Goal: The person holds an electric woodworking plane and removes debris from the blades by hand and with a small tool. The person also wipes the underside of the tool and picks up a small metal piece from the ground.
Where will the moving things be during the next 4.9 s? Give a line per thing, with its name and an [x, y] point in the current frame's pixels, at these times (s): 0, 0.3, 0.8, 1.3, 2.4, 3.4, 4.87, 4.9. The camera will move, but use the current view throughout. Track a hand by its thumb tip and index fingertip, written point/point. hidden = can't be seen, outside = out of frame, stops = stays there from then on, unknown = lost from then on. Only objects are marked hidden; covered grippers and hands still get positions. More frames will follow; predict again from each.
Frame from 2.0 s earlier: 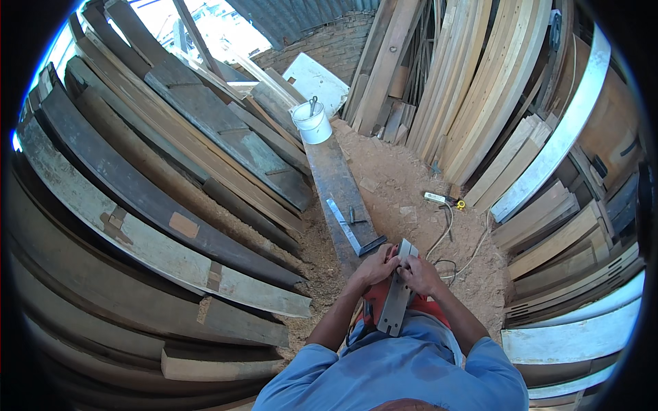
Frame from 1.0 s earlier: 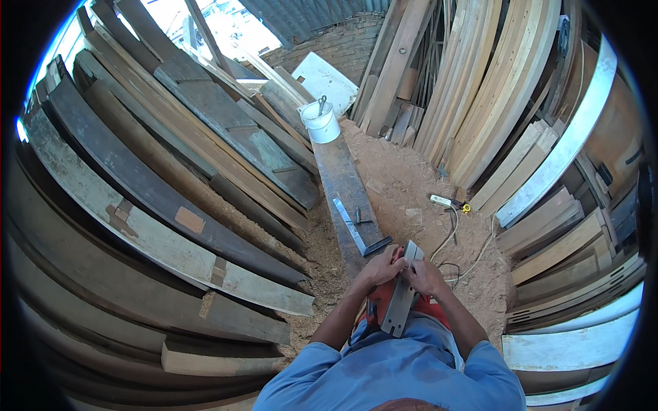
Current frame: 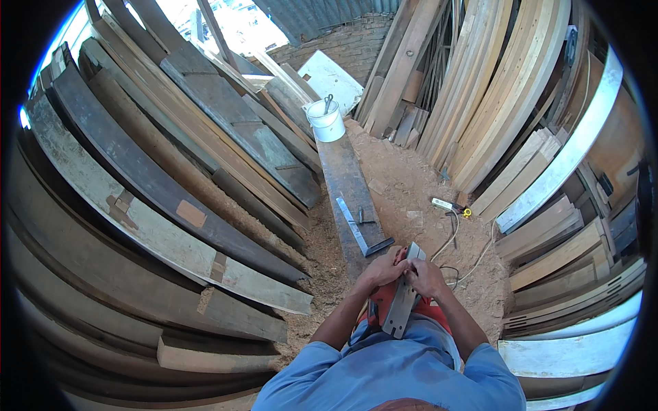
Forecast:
left hand: [406, 262]/[399, 249] [406, 262]/[399, 249] [405, 259]/[396, 246] [386, 247]/[388, 241] [411, 275]/[405, 261] [409, 272]/[408, 259] [397, 261]/[396, 267] [396, 259]/[395, 266]
right hand: [404, 270]/[412, 273] [404, 270]/[411, 271] [407, 272]/[409, 266] [413, 264]/[409, 268] [369, 238]/[368, 236] [378, 223]/[373, 217] [411, 279]/[408, 284] [411, 278]/[407, 282]

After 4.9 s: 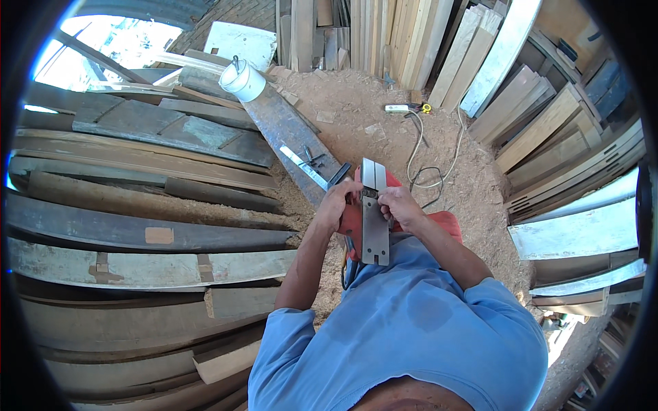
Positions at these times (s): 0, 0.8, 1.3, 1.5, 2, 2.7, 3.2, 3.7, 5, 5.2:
dark blade clamp plate with holes: [371, 193] [372, 194] [366, 191] [364, 189] [348, 176] [319, 215] [325, 205] [340, 212] hidden hidden
left hand: [354, 185]/[358, 191] [345, 177]/[365, 189] [357, 184]/[355, 185] [357, 187]/[351, 185] [336, 180]/[333, 177] [317, 215]/[315, 215] [321, 210]/[320, 212] [327, 210]/[322, 201] [360, 194]/[357, 177] [358, 191]/[352, 182]
right hand: [380, 198]/[378, 204] [384, 193]/[383, 197] [377, 195]/[372, 196] [373, 198]/[365, 195] [367, 167]/[371, 151] [368, 174]/[372, 163] [366, 175]/[369, 164] [362, 171]/[364, 162] [381, 198]/[385, 208] [381, 199]/[385, 209]

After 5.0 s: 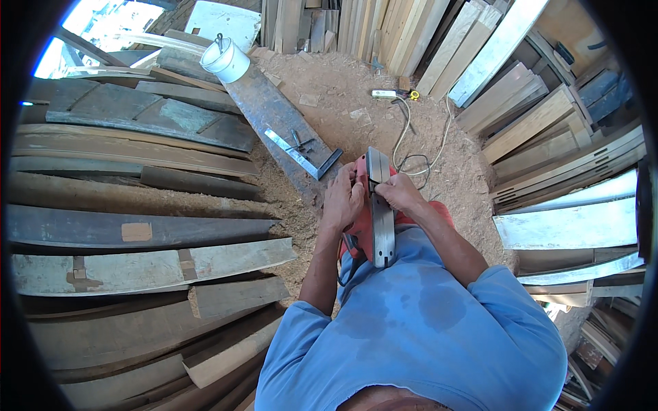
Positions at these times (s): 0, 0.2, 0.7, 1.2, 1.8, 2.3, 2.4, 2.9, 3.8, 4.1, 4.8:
red electric planer: [374, 213] [373, 213] [374, 216] [382, 212] [389, 214] [383, 221] stops
silver planer blade: [377, 186] [375, 185] [362, 179] [406, 147] [401, 153] [365, 180] [365, 178] [350, 196] [356, 198] [359, 196] [364, 181]
left hand: [357, 184]/[353, 164] [356, 180]/[348, 170] [349, 183]/[353, 185] [357, 188]/[354, 171] [365, 194]/[363, 176] [359, 183]/[358, 182] [356, 182]/[356, 179] [336, 181]/[352, 177] [343, 176]/[339, 186] [344, 176]/[339, 187] [348, 172]/[351, 181]
right hand: [378, 188]/[382, 199] [378, 188]/[382, 199] [371, 190]/[377, 185] [407, 155]/[405, 151] [404, 160]/[400, 157] [368, 186]/[368, 186] [364, 189]/[363, 192] [357, 199]/[355, 207] [366, 191]/[363, 205] [368, 185]/[364, 200] [371, 184]/[362, 186]

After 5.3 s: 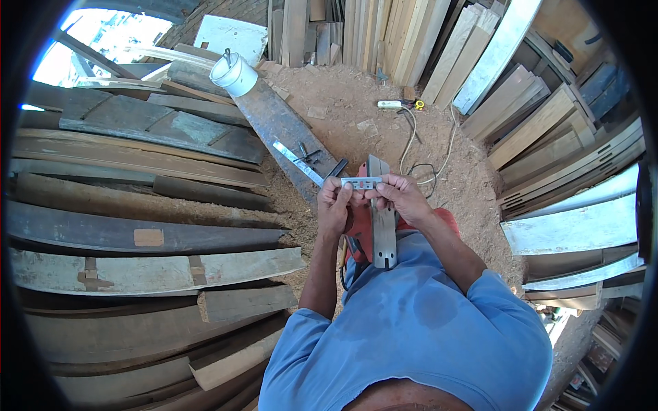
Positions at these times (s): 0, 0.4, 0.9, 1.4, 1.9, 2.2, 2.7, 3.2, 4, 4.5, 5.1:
red electric planer: [379, 220] [379, 220] [372, 215] [357, 214] [357, 212] [359, 211] [368, 205] [368, 218] [249, 251] [245, 263] [332, 224]
silver planer blade: [361, 183] [351, 178] [322, 182] [300, 203] [322, 205] [319, 201] [315, 198] [315, 198] hidden hidden hidden
left hand: [346, 184]/[349, 188] [338, 183]/[340, 187] [308, 190]/[312, 190] [297, 197]/[294, 197] [310, 204]/[315, 202] [309, 200]/[312, 200] [342, 192]/[335, 183] [343, 224]/[333, 192] [284, 265]/[289, 211] [277, 262]/[290, 202] [294, 235]/[297, 196]
right hand: [378, 184]/[369, 187] [381, 177]/[373, 175] [354, 221]/[345, 202] [359, 240]/[345, 218] [359, 239]/[346, 218] [359, 240]/[346, 218] [350, 236]/[342, 219] [394, 191]/[392, 186] [323, 288]/[287, 240] [341, 297]/[305, 244] [343, 208]/[345, 190]

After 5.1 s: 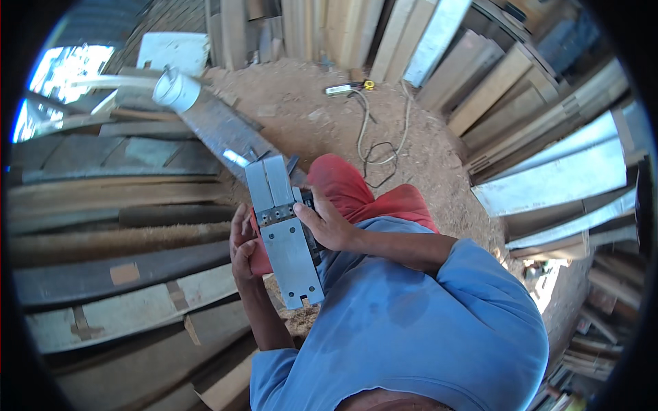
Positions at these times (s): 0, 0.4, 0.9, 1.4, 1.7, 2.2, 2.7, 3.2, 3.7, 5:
red electric planer: [282, 231] [311, 226] [315, 212] [364, 196] [367, 190] [381, 179] [376, 176] [373, 191] [372, 188] [333, 233]
small thin stick: hidden hidden hidden hidden hidden hidden [454, 170] [444, 171] [474, 145] [371, 217]
left hand: [253, 246]/[250, 204] [300, 209]/[303, 198] [310, 190]/[310, 185] [365, 178]/[360, 178] [366, 178]/[359, 180] [377, 168]/[368, 176] [372, 167]/[364, 171] [370, 180]/[358, 182] [376, 170]/[365, 172] [321, 215]/[313, 209]
right hand: [296, 209]/[297, 189] [329, 209]/[329, 195] [429, 209]/[435, 212] [435, 174]/[435, 175] [448, 162]/[450, 159] [449, 159]/[451, 155] [447, 171]/[444, 172] [447, 169]/[445, 171] [475, 143]/[470, 141] [373, 220]/[370, 214]

